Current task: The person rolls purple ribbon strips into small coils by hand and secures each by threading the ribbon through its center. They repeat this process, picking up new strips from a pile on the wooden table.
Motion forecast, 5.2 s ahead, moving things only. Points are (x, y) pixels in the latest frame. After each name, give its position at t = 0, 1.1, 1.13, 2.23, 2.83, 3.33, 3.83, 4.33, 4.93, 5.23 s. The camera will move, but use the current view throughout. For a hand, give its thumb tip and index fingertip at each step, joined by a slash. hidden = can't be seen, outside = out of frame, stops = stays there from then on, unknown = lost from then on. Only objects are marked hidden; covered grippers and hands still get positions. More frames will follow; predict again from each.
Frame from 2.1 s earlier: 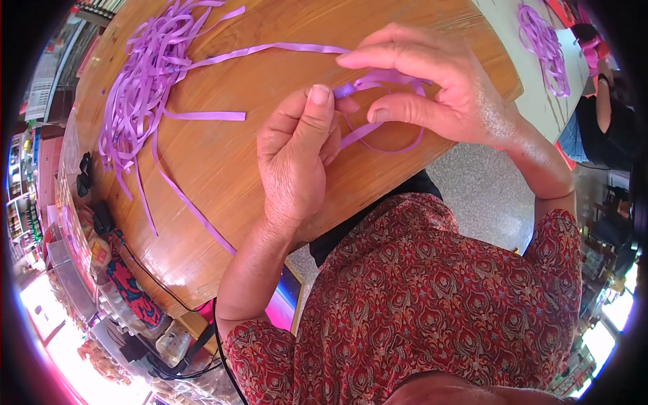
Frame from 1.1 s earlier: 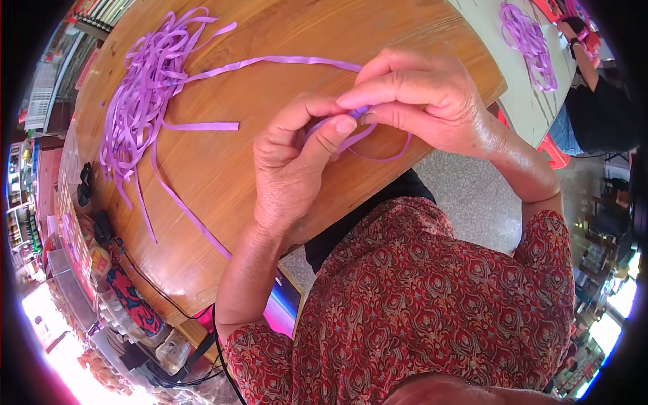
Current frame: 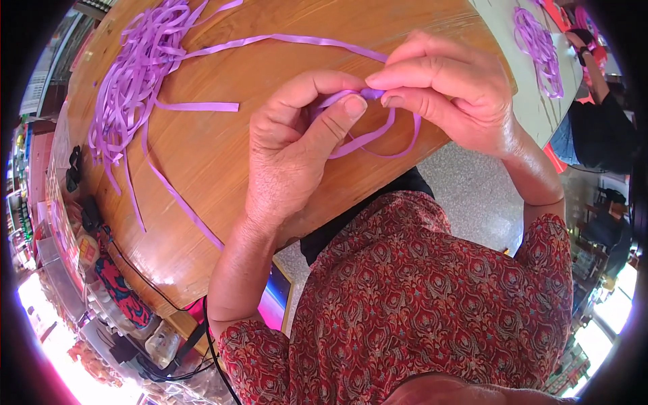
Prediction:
purple ribbon strip: (372, 95) (379, 132) (380, 131) (356, 97) (394, 100) (394, 92) hidden hidden hidden hidden
purple ribbon strip: (241, 43) (241, 43) (241, 43) (241, 43) (241, 43) (241, 43) (241, 43) (246, 40) (227, 15) (263, 13)
left hand: (353, 100)/(358, 83) (358, 91)/(373, 100) (360, 93)/(375, 101) (388, 178)/(380, 163) (347, 110)/(339, 101) (262, 82)/(255, 54) (321, 75)/(315, 55) (388, 146)/(365, 132) (288, 65)/(250, 33) (261, 49)/(229, 16)
right hand: (394, 106)/(378, 82) (392, 98)/(367, 68) (392, 98)/(367, 68) (408, 200)/(412, 173) (372, 58)/(363, 119) (437, 111)/(425, 114) unknown

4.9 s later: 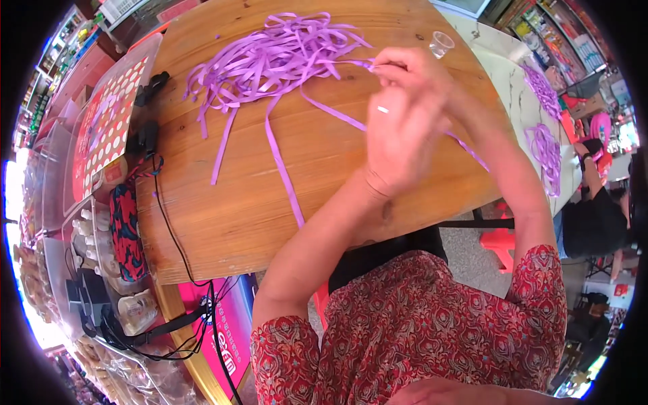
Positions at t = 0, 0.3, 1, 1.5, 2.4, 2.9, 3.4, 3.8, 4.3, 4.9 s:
purple ribbon strip: (367, 65) (411, 82) (435, 116) (439, 165) (426, 168) (427, 168) (431, 169) (422, 170) (425, 171) (427, 169)
left hand: (436, 120)/(438, 96) (428, 105)/(427, 80) (396, 95)/(406, 65) (443, 143)/(443, 139) (436, 133)/(435, 134) (438, 140)/(440, 139) (451, 146)/(451, 144) (435, 132)/(432, 125) (435, 136)/(435, 124) (440, 135)/(440, 132)
right hand: (377, 71)/(376, 72) (444, 86)/(435, 90) (497, 133)/(491, 132) (469, 136)/(467, 123) (477, 120)/(473, 105) (461, 142)/(459, 130) (462, 162)/(454, 156) (472, 139)/(452, 128) (445, 139)/(440, 121) (448, 142)/(443, 120)

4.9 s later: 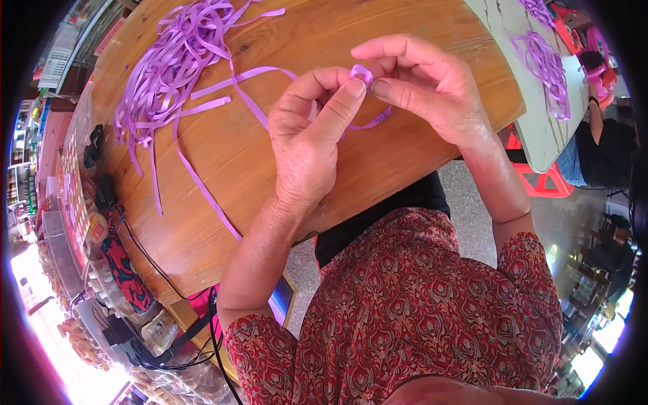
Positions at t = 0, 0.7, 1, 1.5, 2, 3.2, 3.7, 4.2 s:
left hand: (354, 84)/(355, 78) (355, 82)/(355, 80) (346, 75)/(342, 71) (345, 74)/(350, 74) (311, 72)/(317, 78) (335, 72)/(334, 75) (340, 71)/(339, 72) (346, 75)/(342, 75)
right hand: (378, 87)/(360, 58) (372, 77)/(355, 60) (372, 66)/(357, 39) (373, 82)/(359, 41) (448, 371)/(413, 371) outside outside outside

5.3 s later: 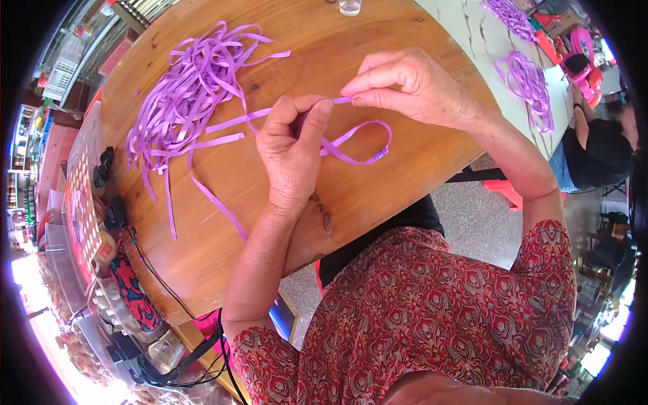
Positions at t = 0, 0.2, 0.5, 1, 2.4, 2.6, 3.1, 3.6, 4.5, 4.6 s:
left hand: (323, 104)/(323, 104) (323, 105)/(322, 106) (320, 103)/(319, 102) (332, 108)/(330, 98) (336, 117)/(337, 114) (339, 110)/(337, 109) (336, 113)/(334, 108) (330, 114)/(332, 102) (341, 117)/(343, 104) (342, 115)/(344, 103)
right hand: (363, 102)/(349, 93) (370, 106)/(363, 99) (370, 114)/(366, 110) (353, 108)/(333, 94) (367, 107)/(343, 97) (358, 95)/(351, 82) (354, 111)/(356, 102) (354, 108)/(347, 98) (361, 107)/(361, 104) (362, 106)/(362, 101)

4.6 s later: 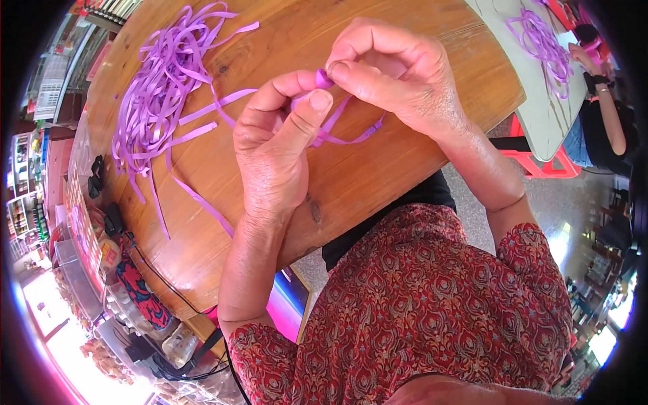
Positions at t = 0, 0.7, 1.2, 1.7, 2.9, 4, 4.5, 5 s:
purple ribbon strip: (371, 130) (373, 130) (370, 129) (376, 129) (320, 99) (334, 107) (260, 134) (253, 137)
left hand: (314, 90)/(316, 74) (327, 102)/(325, 91) (322, 104)/(319, 98) (328, 109)/(323, 102) (84, 169)/(97, 158) (289, 78)/(282, 64) (365, 94)/(362, 87) (364, 97)/(361, 89)
right hand: (339, 74)/(337, 69) (352, 114)/(329, 78) (392, 86)/(391, 69) (369, 110)/(362, 90) (424, 80)/(405, 69) (403, 83)/(390, 73) (419, 73)/(405, 50) (410, 92)/(401, 80)

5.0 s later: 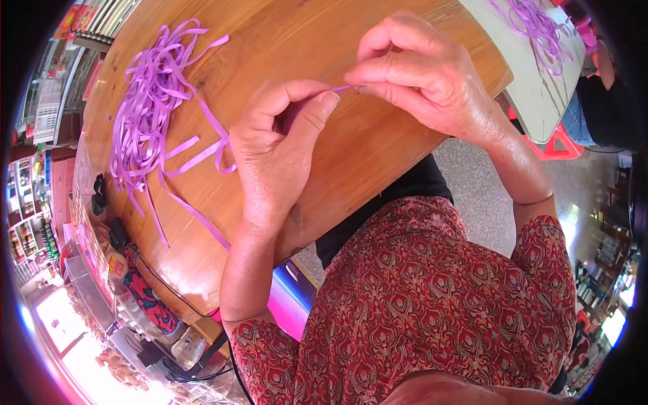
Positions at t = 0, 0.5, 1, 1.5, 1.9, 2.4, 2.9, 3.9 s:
purple ribbon strip: (223, 150) (241, 165) (251, 170) (258, 168) (259, 175) (258, 177) (331, 88) (328, 79)
left hand: (326, 98)/(323, 89) (333, 95)/(327, 76) (332, 86)/(326, 70) (335, 85)/(326, 67) (334, 81)/(329, 69) (335, 88)/(333, 80) (326, 89)/(326, 85) (325, 84)/(323, 80)
right hand: (374, 86)/(361, 75) (389, 85)/(350, 71) (368, 77)/(341, 53) (355, 79)/(332, 54) (349, 81)/(343, 69) (359, 93)/(348, 55) (348, 84)/(336, 76) (361, 96)/(361, 74)

